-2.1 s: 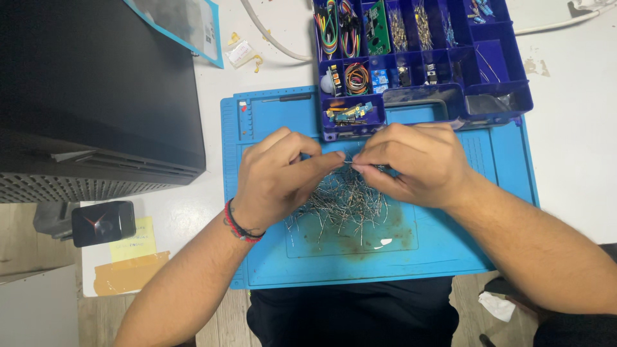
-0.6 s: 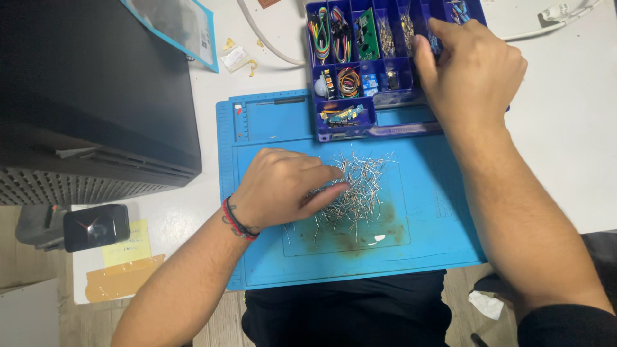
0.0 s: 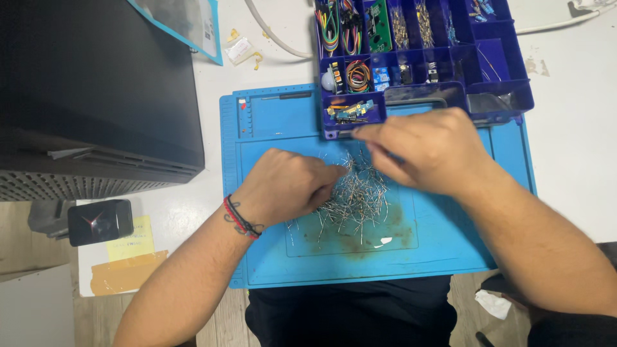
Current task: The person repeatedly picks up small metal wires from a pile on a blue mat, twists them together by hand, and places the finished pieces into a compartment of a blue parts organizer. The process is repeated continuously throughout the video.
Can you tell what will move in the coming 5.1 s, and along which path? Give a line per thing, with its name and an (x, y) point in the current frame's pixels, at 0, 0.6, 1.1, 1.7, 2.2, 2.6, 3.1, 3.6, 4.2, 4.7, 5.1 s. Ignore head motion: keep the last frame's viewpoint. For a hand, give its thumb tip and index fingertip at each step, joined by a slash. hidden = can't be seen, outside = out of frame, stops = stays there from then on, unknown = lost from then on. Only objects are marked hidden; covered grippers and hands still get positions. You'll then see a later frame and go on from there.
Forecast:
left hand: (324, 181)/(335, 180) (324, 174)/(325, 181) (344, 175)/(346, 166) (339, 170)/(349, 171) (339, 169)/(350, 167) (337, 168)/(349, 167) (342, 169)/(351, 163) (341, 168)/(352, 171) (344, 175)/(352, 173) (342, 172)/(352, 169) (345, 174)/(353, 167)
right hand: (372, 139)/(360, 132) (348, 189)/(353, 162) (354, 162)/(354, 168) (350, 159)/(352, 165) (350, 162)/(352, 166) (349, 161)/(350, 163) (350, 161)/(353, 165) stops

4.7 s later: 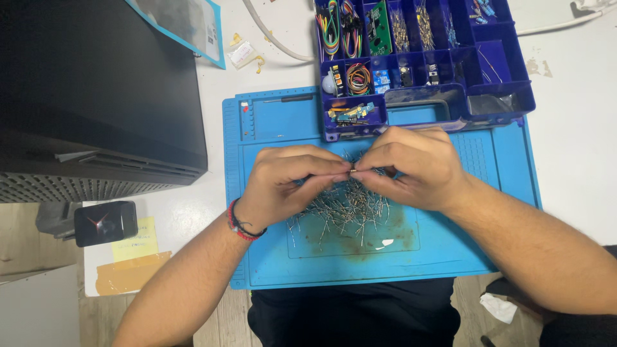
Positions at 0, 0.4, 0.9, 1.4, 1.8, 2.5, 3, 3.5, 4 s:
small resistor with thin wire leads: (352, 171) (350, 173) (342, 169) (338, 172) (334, 171) (346, 169) (347, 166) (345, 167) (343, 162)
left hand: (343, 174)/(352, 171) (346, 176)/(354, 169) (340, 171)/(341, 170) (340, 173)/(342, 172) (338, 172)/(340, 172) (342, 167)/(347, 166) (342, 167)/(346, 166) (340, 169)/(339, 166) (338, 165)/(340, 160)
right hand: (350, 165)/(355, 169) (350, 166)/(355, 170) (349, 164)/(356, 167) (349, 166)/(355, 170) (353, 166)/(353, 171) (354, 162)/(352, 167) (353, 157)/(348, 160) (348, 171)/(342, 151) (342, 174)/(337, 134)

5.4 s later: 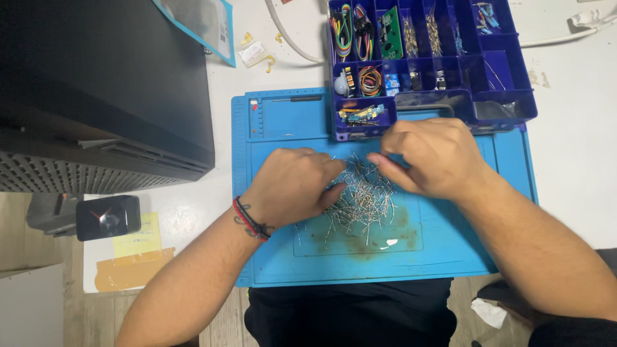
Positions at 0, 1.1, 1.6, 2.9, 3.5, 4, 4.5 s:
left hand: (338, 187)/(336, 175) (349, 174)/(346, 177) (354, 168)/(358, 166) (355, 169)/(362, 171) (357, 169)/(364, 164) stops
right hand: (373, 155)/(387, 153) (364, 166)/(365, 167) stops

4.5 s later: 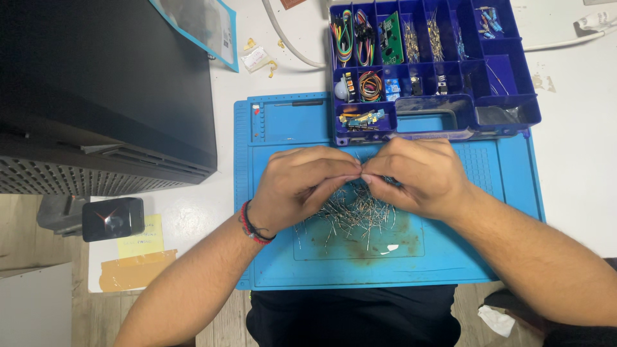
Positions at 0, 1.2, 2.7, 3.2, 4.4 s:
small resistor with thin wire leads: (362, 173) (364, 174) (362, 173) (359, 174) (349, 171)

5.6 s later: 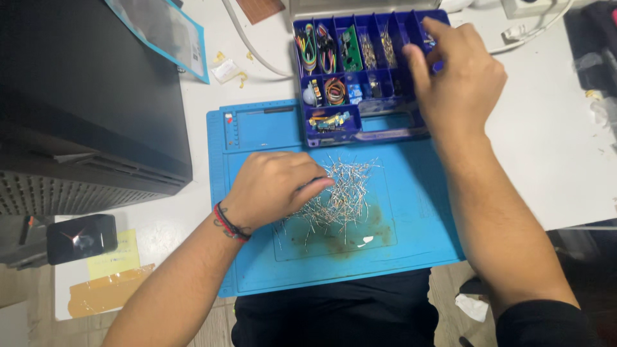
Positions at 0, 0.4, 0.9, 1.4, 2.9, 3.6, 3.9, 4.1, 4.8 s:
small resistor with thin wire leads: hidden hidden hidden (328, 190) (334, 173) (332, 175) (333, 174) (333, 173) (328, 173)
left hand: (332, 184)/(320, 182) (323, 190)/(319, 182) (304, 184)/(315, 178) (329, 195)/(328, 180) (328, 174)/(335, 170) (325, 173)/(332, 171) (326, 173)/(332, 169) (326, 171)/(332, 168) (324, 174)/(322, 171)
right hand: (409, 46)/(425, 26) (378, 96)/(375, 86) (348, 203)/(327, 177) (338, 191)/(338, 184) (335, 168)/(335, 172) (336, 169)/(333, 174) (336, 170)/(334, 173) (336, 172)/(335, 174) (330, 171)/(333, 173)

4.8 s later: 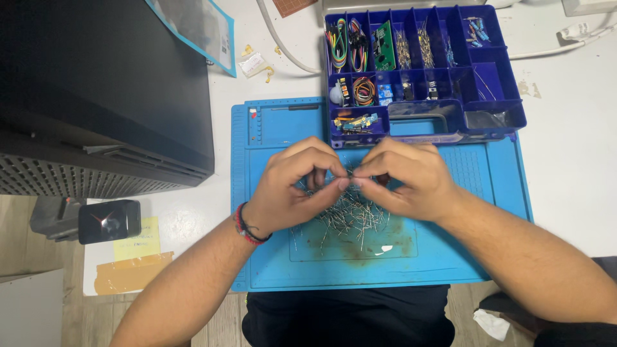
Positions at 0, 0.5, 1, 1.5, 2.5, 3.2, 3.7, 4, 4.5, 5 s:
small resistor with thin wire leads: (350, 177) (351, 175) (355, 170) (355, 177) (425, 83) hidden hidden hidden hidden hidden
left hand: (346, 178)/(345, 176) (346, 176)/(349, 173) (347, 169)/(352, 166) (344, 170)/(357, 169) (339, 162)/(342, 150) (345, 173)/(347, 170) (359, 210)/(365, 180) (362, 230)/(367, 186) (359, 210)/(351, 197) (331, 191)/(326, 189)
right hand: (352, 175)/(356, 178) (361, 171)/(361, 157) (356, 170)/(357, 166) (363, 168)/(361, 170) (438, 84)/(445, 87) (464, 51)/(478, 15) (434, 82)/(427, 79) (429, 88)/(422, 88) (416, 113)/(449, 150) (363, 199)/(359, 184)

